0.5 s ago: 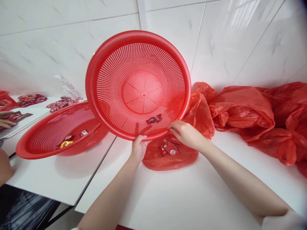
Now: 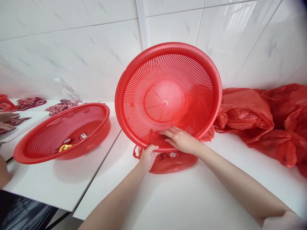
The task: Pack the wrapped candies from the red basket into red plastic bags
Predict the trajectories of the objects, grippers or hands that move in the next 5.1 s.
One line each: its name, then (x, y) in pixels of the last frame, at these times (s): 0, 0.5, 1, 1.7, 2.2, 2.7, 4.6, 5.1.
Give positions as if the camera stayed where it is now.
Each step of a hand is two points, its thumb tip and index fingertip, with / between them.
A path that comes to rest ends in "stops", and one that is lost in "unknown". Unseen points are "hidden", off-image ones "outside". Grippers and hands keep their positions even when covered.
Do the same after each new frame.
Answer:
large red perforated basket: (168, 98) (156, 95) (129, 92) (125, 90) (179, 59) (260, 34) (47, 154) (40, 157)
red perforated basket with assorted candies: (64, 134) (64, 134) (64, 134) (64, 134) (64, 134) (65, 136) (143, 113) (143, 113)
dark red wrapped candy: (165, 136) (171, 127) (170, 126) (154, 141) stops
open red plastic bag with candies: (172, 162) (172, 162) (172, 162) (172, 162) (172, 162) (172, 162) (172, 162) (168, 154)
left hand: (158, 146)/(159, 134) (152, 141)/(154, 136) (141, 135)/(145, 129) (139, 134)/(142, 128) (114, 130)/(114, 127) (98, 132)/(104, 132) unknown
right hand: (166, 139)/(160, 133) (171, 130)/(165, 124) (171, 130)/(166, 125) (171, 127)/(170, 126) (200, 102)/(195, 103) (241, 88)/(237, 89) (89, 154)/(86, 154) (191, 140)/(188, 125)

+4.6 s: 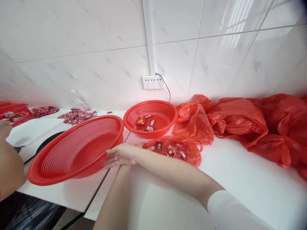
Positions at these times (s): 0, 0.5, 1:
large red perforated basket: (78, 150) (84, 147) (84, 147)
open red plastic bag with candies: (177, 151) (175, 155) (199, 133)
right hand: (106, 153)/(102, 154) (194, 143)/(191, 130) (220, 86)/(219, 78)

